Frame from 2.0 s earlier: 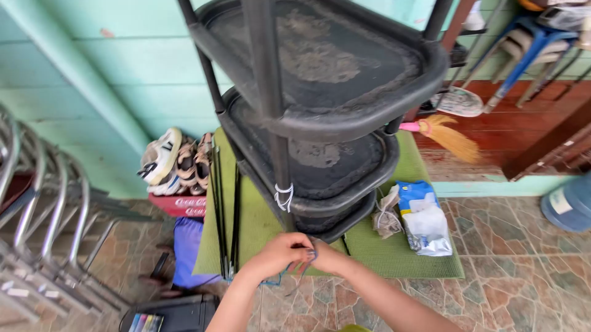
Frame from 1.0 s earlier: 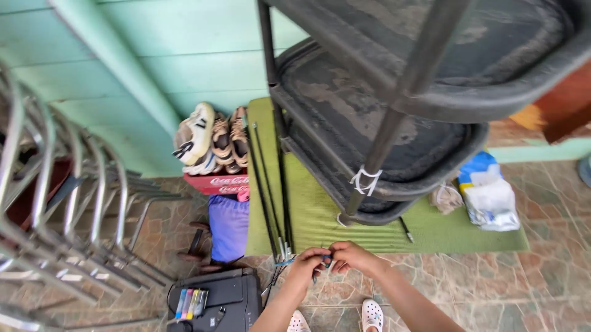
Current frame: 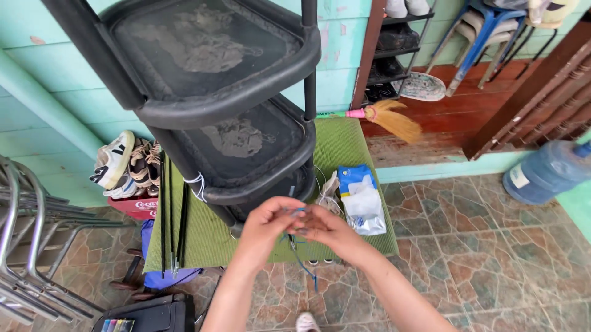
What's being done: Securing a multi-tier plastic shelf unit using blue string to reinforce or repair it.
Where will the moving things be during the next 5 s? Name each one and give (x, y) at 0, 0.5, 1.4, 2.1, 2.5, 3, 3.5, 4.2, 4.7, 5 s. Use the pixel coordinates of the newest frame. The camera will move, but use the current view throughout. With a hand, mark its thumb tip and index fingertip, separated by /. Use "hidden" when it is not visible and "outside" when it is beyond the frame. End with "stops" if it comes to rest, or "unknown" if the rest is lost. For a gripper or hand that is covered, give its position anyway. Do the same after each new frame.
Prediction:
blue string: (295, 231) (329, 176) (312, 200) (312, 227) (303, 236) (304, 235) (326, 192) (324, 163) (314, 156) (336, 192)
black multi-tier plastic shelf unit: (226, 106) (226, 106) (212, 108) (208, 103) (208, 117) (212, 117) (241, 79) stops
left hand: (293, 214)/(300, 206) (307, 136)/(313, 127) (259, 220)/(261, 224) (243, 223)/(236, 228) (232, 222)/(225, 225) (230, 226)/(231, 230) (263, 213)/(263, 204) (312, 158)/(289, 147) (322, 161)/(304, 148) (297, 171)/(279, 156)
right hand: (304, 229)/(298, 217) (360, 123)/(357, 127) (271, 100)/(264, 103) (274, 114)/(266, 114) (276, 131)/(274, 133) (287, 129)/(282, 135) (314, 144)/(307, 148) (330, 169)/(327, 169) (316, 166)/(308, 169) (313, 151)/(307, 151)

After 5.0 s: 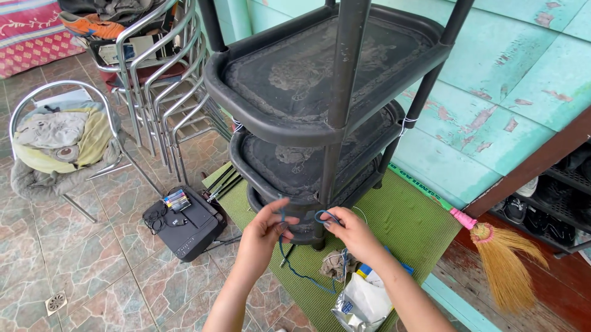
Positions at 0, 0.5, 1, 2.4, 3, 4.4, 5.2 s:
blue string: (300, 274) (301, 251) (302, 262) (303, 264) (299, 260) (317, 259) (310, 257)
left hand: (285, 224)/(287, 200) (306, 175)/(317, 166) (318, 204)/(316, 184) (321, 202)/(316, 188) (314, 180)/(318, 175) (309, 214)/(311, 207) (310, 230)/(312, 231)
right hand: (326, 224)/(322, 219) (338, 182)/(335, 161) (320, 195)/(321, 183) (323, 193)/(324, 185) (331, 186)/(324, 169) (340, 203)/(333, 204) (332, 217)/(327, 218)

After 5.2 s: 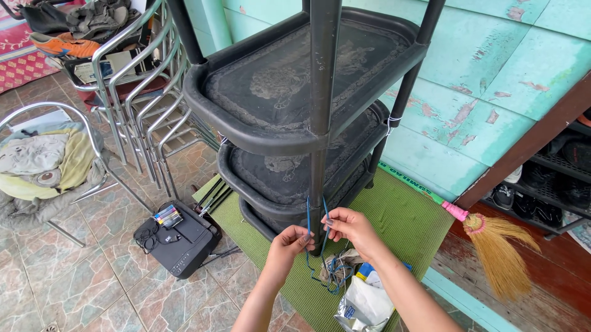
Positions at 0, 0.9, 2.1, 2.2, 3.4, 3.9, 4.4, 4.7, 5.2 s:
blue string: (310, 263) (294, 272) (271, 289) (280, 300) (307, 282) (361, 229) (316, 210) (316, 206) (315, 205)
left hand: (308, 236)/(311, 236) (300, 241)/(301, 242) (234, 304)/(233, 303) (247, 296)/(249, 298) (302, 231)/(305, 234) (306, 201)/(313, 201) (309, 178)/(314, 173) (314, 175)/(318, 169) (312, 171)/(315, 165)
right hand: (329, 221)/(324, 222) (332, 212)/(330, 211) (319, 239)/(313, 233) (309, 252)/(302, 241) (339, 220)/(335, 221) (345, 190)/(338, 191) (327, 159)/(321, 157) (318, 157)/(312, 158) (322, 167)/(314, 173)

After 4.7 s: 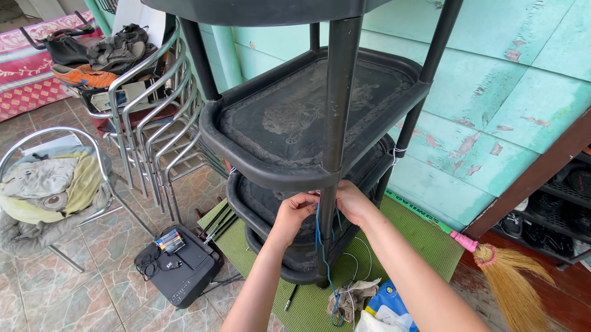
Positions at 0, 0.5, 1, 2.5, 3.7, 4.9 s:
blue string: (319, 238) (318, 237) (320, 242) (317, 210) (366, 227) (356, 220)
left hand: (317, 206)/(321, 200) (315, 202)/(318, 196) (306, 205)/(314, 196) (329, 234)/(323, 218) (323, 219)/(318, 215) (314, 212)/(314, 216)
right hand: (321, 188)/(315, 189) (325, 198)/(317, 204) (352, 183)/(351, 188) (344, 227)/(336, 215) (342, 213)/(342, 209) (341, 199)/(340, 206)

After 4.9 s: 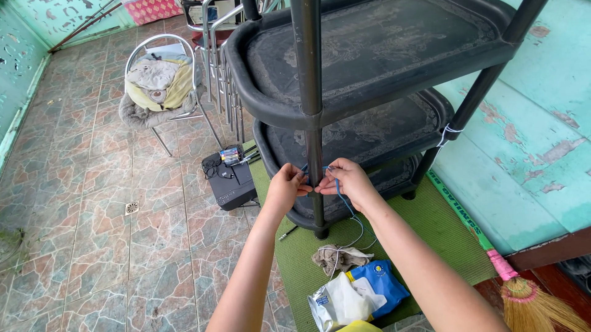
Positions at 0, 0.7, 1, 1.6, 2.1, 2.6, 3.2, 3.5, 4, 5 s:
blue string: (340, 194) (340, 197) (331, 196) (315, 195) (316, 193) (309, 188) (315, 189) (314, 190) (319, 185) (315, 179)
left hand: (302, 173)/(302, 176) (302, 172)/(302, 177) (308, 190)/(303, 194) (313, 194)/(312, 197) (314, 196)/(314, 193) (310, 192)/(305, 186) (310, 192)/(312, 193) (309, 191)/(314, 193) (300, 185)/(301, 182) (185, 150)/(184, 142)
right hand: (330, 167)/(325, 174) (329, 168)/(325, 174) (328, 184)/(326, 189) (316, 210)/(318, 213) (328, 192)/(323, 188) (318, 196)/(312, 189) (320, 196)/(323, 184) (325, 193)/(321, 189) (348, 181)/(346, 182) (377, 164)/(374, 166)

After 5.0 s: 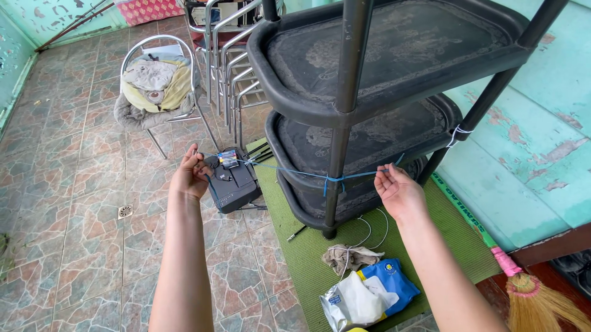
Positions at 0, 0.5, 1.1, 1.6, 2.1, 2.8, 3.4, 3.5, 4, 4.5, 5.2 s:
blue string: (331, 180) (330, 183) (337, 191) (340, 186) (336, 183) (330, 184) (341, 189) (342, 189) (318, 185) (316, 191) (295, 189)
left hand: (198, 152)/(196, 144) (245, 191)/(249, 188) (328, 187)/(323, 186) (338, 186)/(324, 177) (327, 183)/(325, 173) (259, 227)/(271, 222) (318, 184)/(322, 178) (319, 182)/(325, 175) (312, 179)/(315, 179) (281, 208)/(284, 209) (201, 191)/(202, 193)
right hand: (393, 164)/(389, 167) (390, 172)/(386, 174) (359, 187)/(348, 193) (346, 190)/(344, 193) (345, 180)/(345, 189) (375, 180)/(371, 182) (353, 162)/(349, 159) (348, 166)/(344, 154) (337, 188)/(337, 181) (352, 202)/(353, 202) (390, 233)/(389, 233)

